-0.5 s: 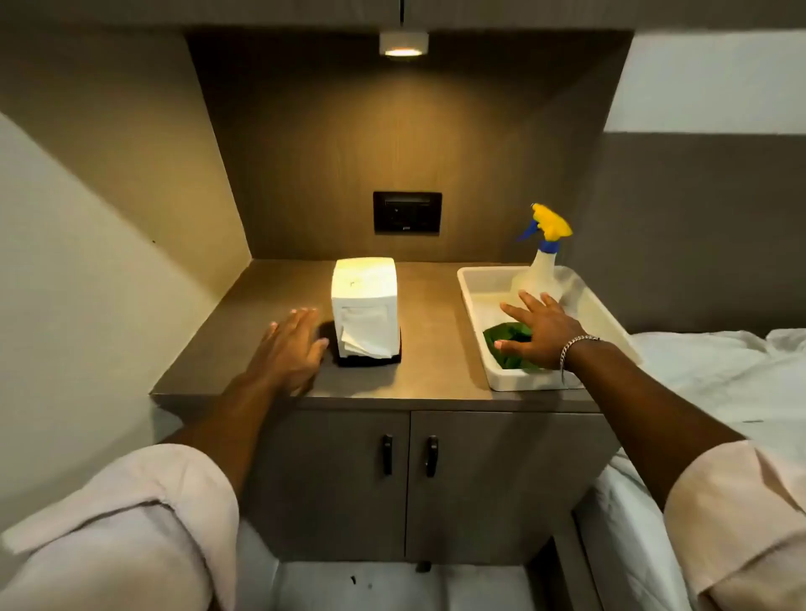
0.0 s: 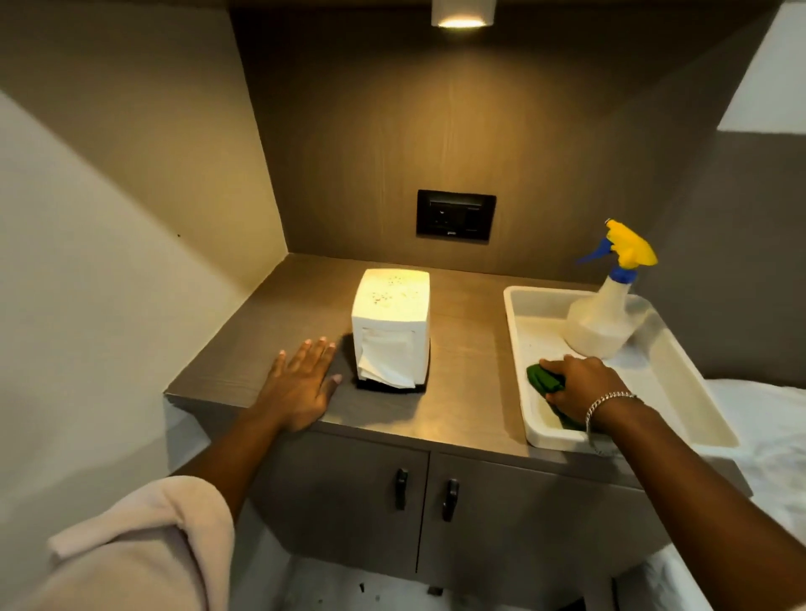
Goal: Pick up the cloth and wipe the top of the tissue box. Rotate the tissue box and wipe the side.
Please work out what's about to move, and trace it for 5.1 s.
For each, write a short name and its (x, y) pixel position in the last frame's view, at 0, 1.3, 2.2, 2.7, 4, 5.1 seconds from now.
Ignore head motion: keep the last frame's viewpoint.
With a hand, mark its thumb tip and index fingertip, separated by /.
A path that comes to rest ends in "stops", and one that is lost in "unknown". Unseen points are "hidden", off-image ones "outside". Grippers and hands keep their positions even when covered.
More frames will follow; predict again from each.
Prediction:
green cloth: (549, 384) (363, 286) (439, 308) (439, 374) (449, 323) (442, 388)
left hand: (338, 374)/(329, 339) (367, 332)/(379, 260) (378, 327)/(393, 259) (373, 328)/(419, 274) (406, 289)/(417, 262) (440, 293)/(385, 286)
right hand: (542, 390)/(540, 362) (382, 320)/(363, 283) (449, 321)/(448, 289) (433, 371)/(451, 350) (429, 324)/(440, 314) (444, 376)/(461, 353)

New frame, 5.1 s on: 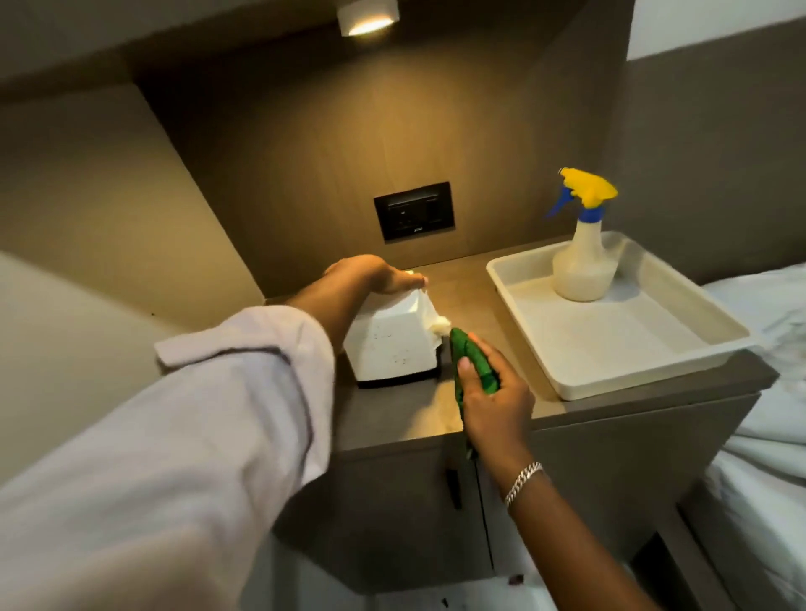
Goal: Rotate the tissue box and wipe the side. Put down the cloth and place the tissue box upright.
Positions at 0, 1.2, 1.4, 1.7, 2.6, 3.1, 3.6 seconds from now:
green cloth: (470, 369) (354, 334) (328, 364) (363, 345) (539, 316) (577, 304) (577, 304)
left hand: (430, 285)/(373, 297) (409, 298)/(435, 268) (409, 299)/(436, 270) (412, 299)/(438, 270) (374, 315)/(371, 290) (414, 367)/(354, 331) (432, 352)/(380, 348)
right hand: (462, 361)/(470, 334) (416, 333)/(435, 308) (371, 386)/(384, 355) (419, 345)/(443, 320) (544, 329)/(532, 305) (520, 293)/(500, 243) (429, 237)/(404, 291)

